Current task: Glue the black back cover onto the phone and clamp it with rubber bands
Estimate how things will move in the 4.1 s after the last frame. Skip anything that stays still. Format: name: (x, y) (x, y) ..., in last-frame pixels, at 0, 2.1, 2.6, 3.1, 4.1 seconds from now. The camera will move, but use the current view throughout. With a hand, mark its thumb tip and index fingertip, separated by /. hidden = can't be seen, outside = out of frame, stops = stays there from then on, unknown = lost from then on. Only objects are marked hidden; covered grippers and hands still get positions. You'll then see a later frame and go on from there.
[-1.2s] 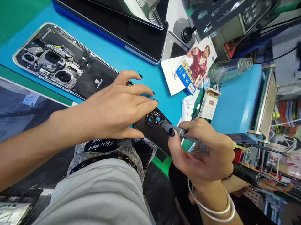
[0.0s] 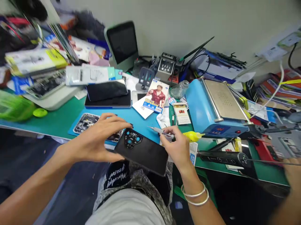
black phone back cover: (142, 152) hidden hidden (202, 168) (166, 152)
gray precision screwdriver: (161, 131) (246, 194) stops

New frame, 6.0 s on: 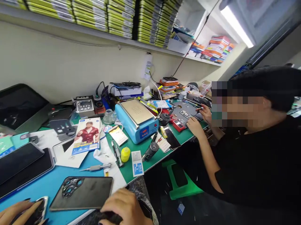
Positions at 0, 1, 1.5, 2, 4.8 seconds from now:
right hand: (97, 223)/(99, 214) (193, 117)/(191, 115) (197, 119)/(196, 118) (200, 108)/(199, 107) unknown

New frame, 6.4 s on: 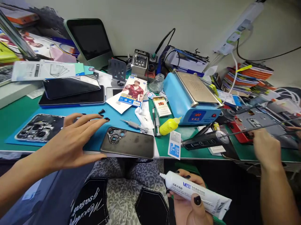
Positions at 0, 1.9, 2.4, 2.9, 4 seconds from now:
white glue tube: (197, 194) (139, 127) (143, 128) (148, 130) (157, 133)
right hand: (193, 191)/(190, 180) (131, 124)/(134, 125) (135, 125)/(137, 126) (140, 127)/(143, 127) (149, 129)/(152, 128)

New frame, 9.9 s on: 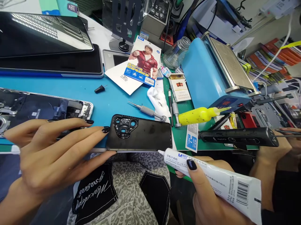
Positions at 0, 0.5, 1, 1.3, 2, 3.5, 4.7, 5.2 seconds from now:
black phone back cover: (139, 134) (139, 134) (139, 134) (139, 134) (137, 132) (135, 127) (126, 136) (126, 136)
white glue tube: (213, 178) (204, 176) (192, 176) (187, 175) (174, 169) (156, 151) (152, 127) (151, 120)
left hand: (105, 143)/(101, 135) (109, 143)/(103, 135) (109, 144)/(103, 134) (109, 143)/(101, 133) (110, 146)/(103, 133) (107, 146)/(98, 132) (100, 152)/(94, 144) (99, 151)/(95, 146)
right hand: (191, 157)/(194, 165) (183, 159)/(186, 168) (170, 157)/(174, 166) (162, 156)/(166, 163) (146, 149)/(148, 157) (133, 140)/(135, 142) (138, 120)/(132, 122) unknown

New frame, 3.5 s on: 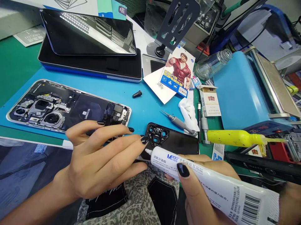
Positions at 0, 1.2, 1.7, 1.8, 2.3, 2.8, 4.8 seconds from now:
black phone back cover: (172, 142) (162, 150) stops
white glue tube: (214, 184) (212, 157) (211, 150) (211, 148) (211, 141) (218, 149) hidden
left hand: (144, 158)/(143, 146) (137, 162)/(135, 156) (134, 160)/(136, 158) (134, 160)/(135, 158) (141, 148)/(138, 159) (133, 163)/(138, 162) (211, 49)/(211, 56)
right hand: (177, 161)/(181, 164) (184, 140)/(185, 145) unknown

